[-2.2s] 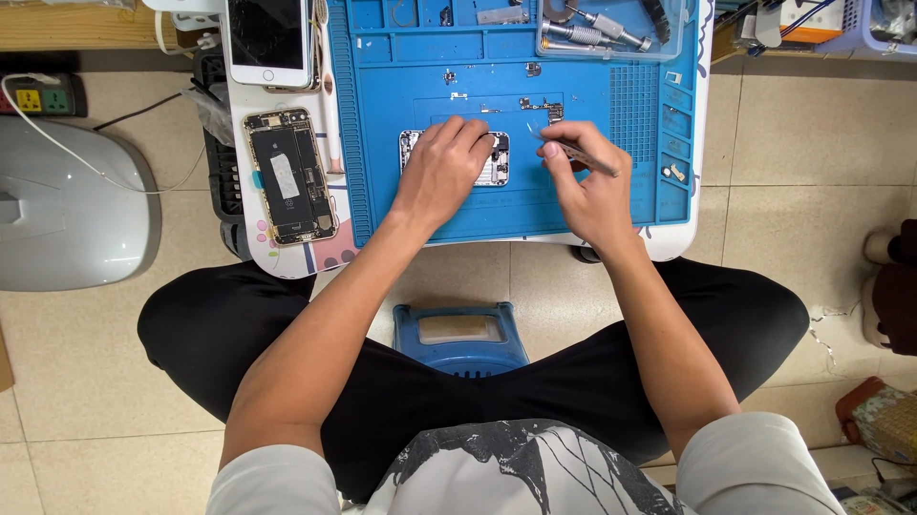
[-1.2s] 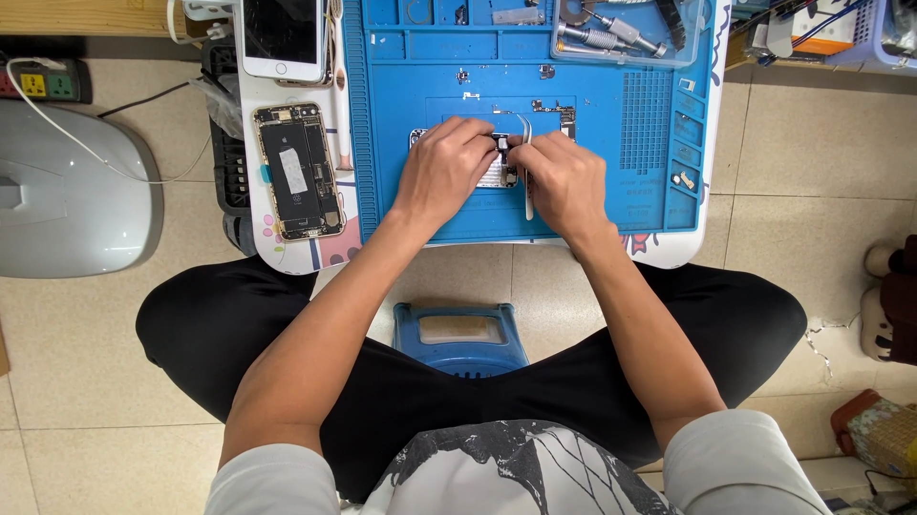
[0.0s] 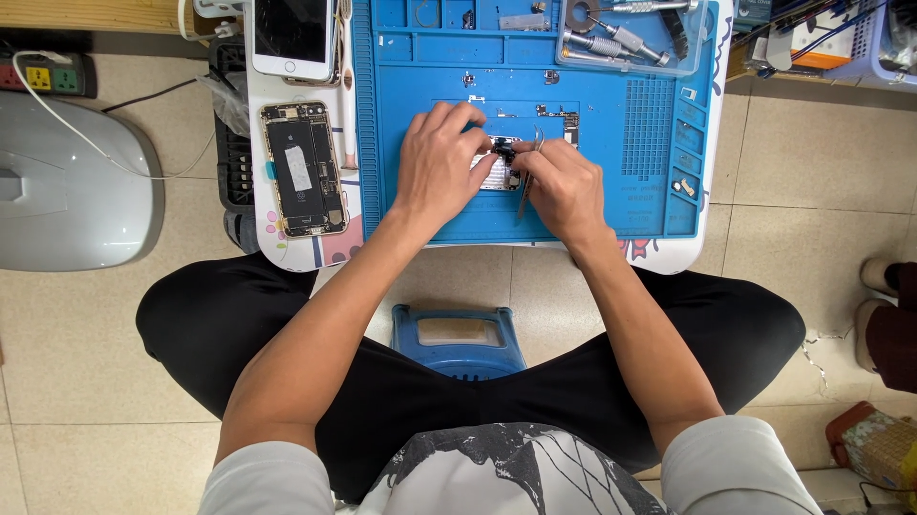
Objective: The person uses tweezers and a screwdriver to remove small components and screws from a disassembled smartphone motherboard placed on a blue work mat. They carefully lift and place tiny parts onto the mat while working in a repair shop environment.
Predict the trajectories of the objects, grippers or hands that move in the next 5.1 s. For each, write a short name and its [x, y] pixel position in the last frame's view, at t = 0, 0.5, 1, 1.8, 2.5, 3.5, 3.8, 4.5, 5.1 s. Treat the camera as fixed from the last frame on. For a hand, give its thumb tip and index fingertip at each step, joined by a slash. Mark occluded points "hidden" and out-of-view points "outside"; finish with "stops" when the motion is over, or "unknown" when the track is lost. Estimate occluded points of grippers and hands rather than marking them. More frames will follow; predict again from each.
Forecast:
curved metal tweezers: [530, 175] [549, 178] [619, 167] [571, 173] [559, 172] [556, 172] [556, 170] [555, 170] [599, 166]
small black phone speaker module: [503, 147] [514, 152] [521, 158] [518, 147] stops
left hand: [488, 155]/[483, 152] [519, 155]/[529, 149] [526, 158]/[526, 137] [519, 146]/[517, 125] [514, 147]/[512, 125] [514, 150]/[513, 130] [514, 149]/[513, 129] [516, 150]/[514, 128] [522, 146]/[516, 129]
right hand: [525, 156]/[515, 168] [532, 157]/[526, 174] [609, 142]/[578, 111] [546, 155]/[531, 144] [534, 156]/[539, 150] [527, 159]/[533, 151] [529, 159]/[535, 150] [528, 159]/[534, 151] [590, 134]/[560, 133]

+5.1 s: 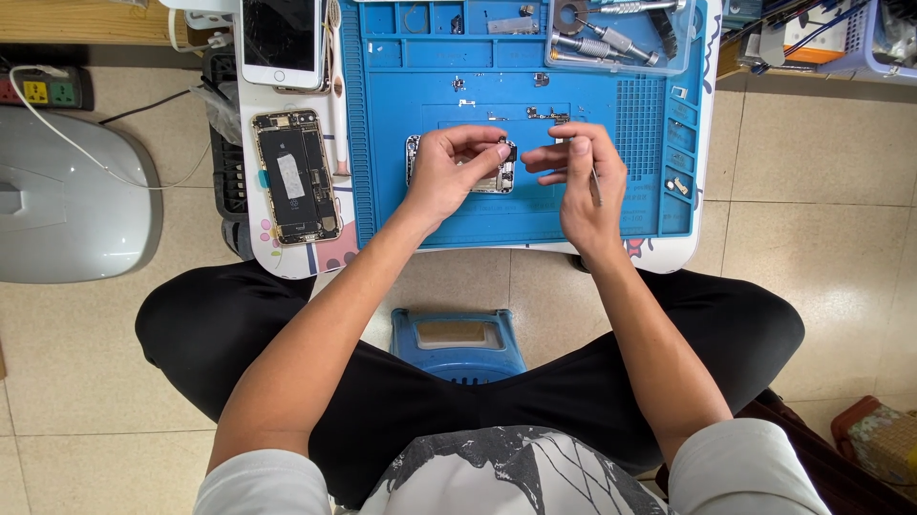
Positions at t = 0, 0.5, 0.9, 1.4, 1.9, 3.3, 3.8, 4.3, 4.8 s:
curved metal tweezers: [589, 169] [580, 157] [581, 161] [578, 162] [574, 163] [642, 154] [643, 147] [640, 134] [652, 150]
small black phone speaker module: [509, 152] [518, 161] [516, 179] [514, 182] [512, 178] [610, 141] [608, 134] [602, 120] [600, 120]
left hand: [513, 150]/[507, 133] [520, 154]/[519, 141] [521, 169]/[525, 160] [516, 163]/[523, 161] [515, 156]/[525, 159] [480, 164]/[480, 134] [481, 165]/[474, 138] [483, 166]/[478, 138] [484, 140]/[493, 130]
right hand: [579, 137]/[550, 136] [530, 158]/[544, 144] [531, 172]/[542, 150] [527, 178]/[541, 157] [525, 174]/[539, 153] [625, 150]/[620, 150] [615, 148]/[614, 138] [613, 132]/[609, 126] [656, 133]/[629, 104]

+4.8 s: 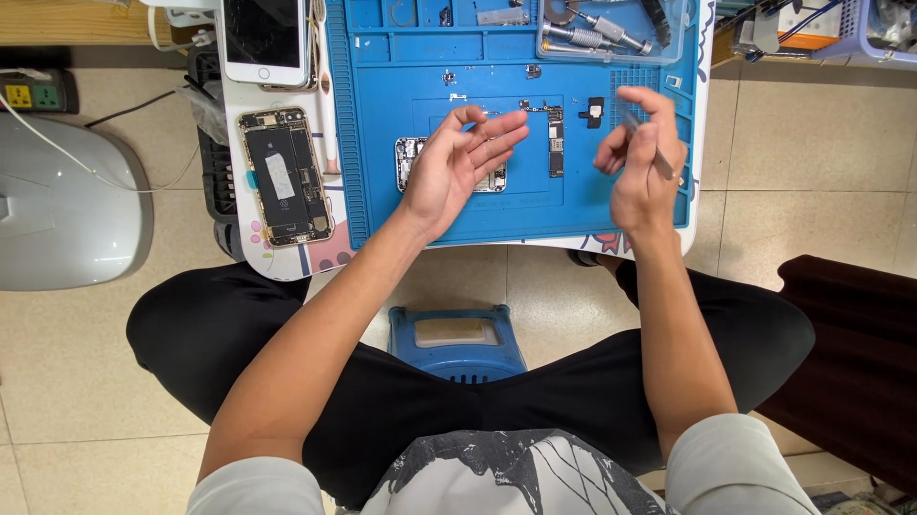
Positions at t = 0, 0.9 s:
curved metal tweezers: [645, 142] [533, 173]
left hand: [473, 136]/[482, 125] [445, 116]/[512, 105]
right hand: [648, 125]/[620, 95] [497, 163]/[496, 163]

